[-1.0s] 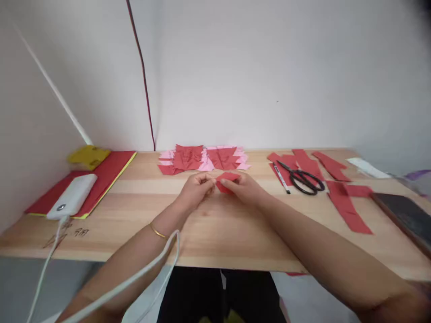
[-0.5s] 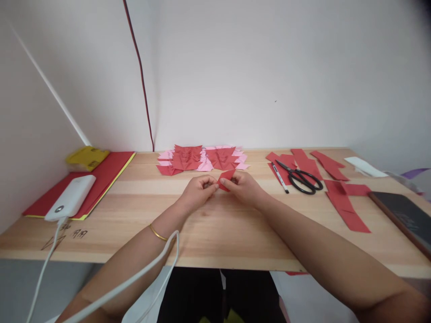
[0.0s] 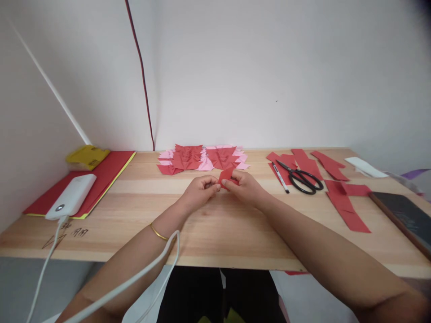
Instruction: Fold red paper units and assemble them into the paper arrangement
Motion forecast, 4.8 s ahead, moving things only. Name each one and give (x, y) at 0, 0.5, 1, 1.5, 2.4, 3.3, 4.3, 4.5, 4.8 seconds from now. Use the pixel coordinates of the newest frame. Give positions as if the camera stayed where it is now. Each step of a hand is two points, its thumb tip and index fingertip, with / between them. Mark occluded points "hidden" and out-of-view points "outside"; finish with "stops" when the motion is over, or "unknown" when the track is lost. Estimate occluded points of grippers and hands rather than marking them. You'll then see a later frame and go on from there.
red folded paper unit: (226, 177) (223, 175) (216, 171) (216, 167) (215, 168) stops
left hand: (222, 186)/(219, 190) (217, 181)/(214, 185) (217, 180)/(213, 184) (221, 176)/(213, 173) (216, 170)/(211, 174) (216, 170)/(212, 173) (217, 171)/(211, 176) (216, 170)/(210, 176) (218, 170)/(212, 174)
right hand: (223, 182)/(223, 185) (228, 170)/(223, 183) (214, 175)/(220, 179) (215, 175)/(221, 180) (217, 174)/(220, 176) (214, 175)/(220, 179) (214, 177)/(214, 181) (213, 177)/(219, 182) (214, 177)/(215, 180)

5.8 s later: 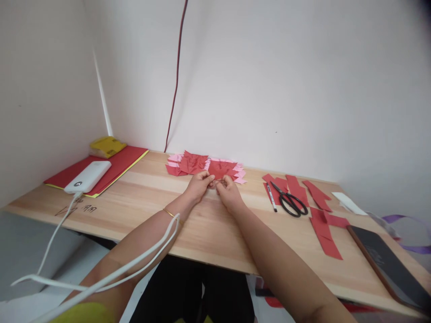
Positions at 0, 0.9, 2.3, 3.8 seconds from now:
left hand: (217, 176)/(210, 181) (223, 181)/(217, 184) (223, 182)/(220, 185) (220, 180)/(219, 184)
right hand: (215, 181)/(219, 184) (220, 177)/(220, 179) (227, 172)/(222, 179) (221, 177)/(221, 176)

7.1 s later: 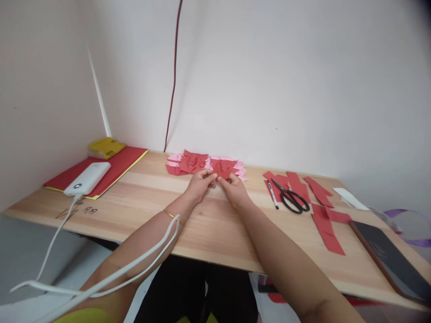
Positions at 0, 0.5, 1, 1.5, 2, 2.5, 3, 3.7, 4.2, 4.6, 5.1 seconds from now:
left hand: (219, 175)/(215, 178) (219, 176)/(214, 178) (216, 172)/(215, 176) (216, 174)/(212, 181) (206, 162)/(211, 172) (216, 172)/(212, 181) (219, 174)/(215, 179) (221, 179)/(218, 180) stops
right hand: (218, 177)/(218, 175) (217, 179)/(216, 178) (216, 180)/(215, 180) (215, 181)/(215, 184) (216, 180)/(213, 180) (214, 180)/(213, 184) (219, 177)/(219, 180) (220, 176)/(221, 178) (228, 170)/(219, 178) (226, 172)/(223, 181) (223, 173)/(222, 180)

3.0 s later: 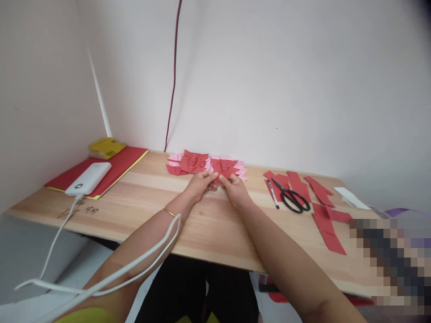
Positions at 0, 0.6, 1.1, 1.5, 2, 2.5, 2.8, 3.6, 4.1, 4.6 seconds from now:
right hand: (219, 176)/(220, 179) (220, 175)/(221, 178) (228, 170)/(220, 178) (227, 171)/(223, 181) (223, 173)/(223, 180) (220, 176)/(221, 179) stops

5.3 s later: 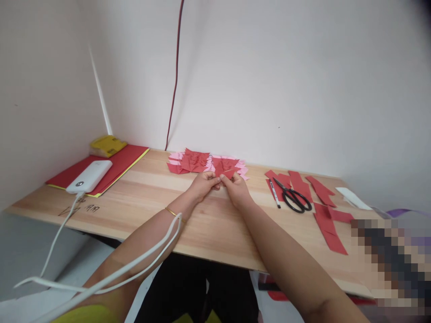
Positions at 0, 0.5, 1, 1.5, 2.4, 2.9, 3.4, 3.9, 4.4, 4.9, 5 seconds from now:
left hand: (224, 179)/(217, 182) (224, 180)/(218, 183) (225, 179)/(219, 183) (221, 175)/(217, 176) (218, 171)/(214, 176) (221, 174)/(215, 178) (223, 177)/(219, 178) (224, 179)/(221, 179) (227, 181)/(221, 182) stops

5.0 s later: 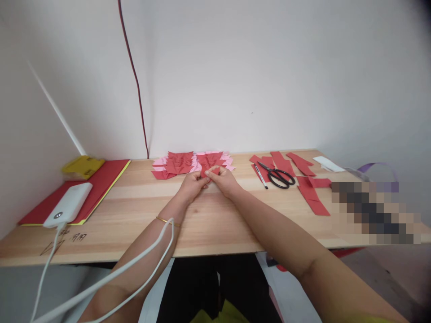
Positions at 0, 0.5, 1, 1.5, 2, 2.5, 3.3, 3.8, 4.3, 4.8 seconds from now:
left hand: (214, 178)/(209, 180) (211, 175)/(205, 180) (211, 175)/(205, 180) (207, 172)/(204, 177) (207, 173)/(204, 177) (207, 173)/(202, 178) (204, 172)/(201, 168) (207, 174)/(199, 176) (202, 173)/(197, 175) (206, 179)/(201, 179)
right hand: (206, 172)/(209, 175) (207, 170)/(210, 174) (208, 169)/(211, 175) (207, 172)/(209, 173) (207, 172)/(209, 173) (207, 171)/(210, 172) (215, 161)/(211, 166) (207, 171)/(208, 172) (213, 172)/(210, 161) (209, 177)/(207, 177)

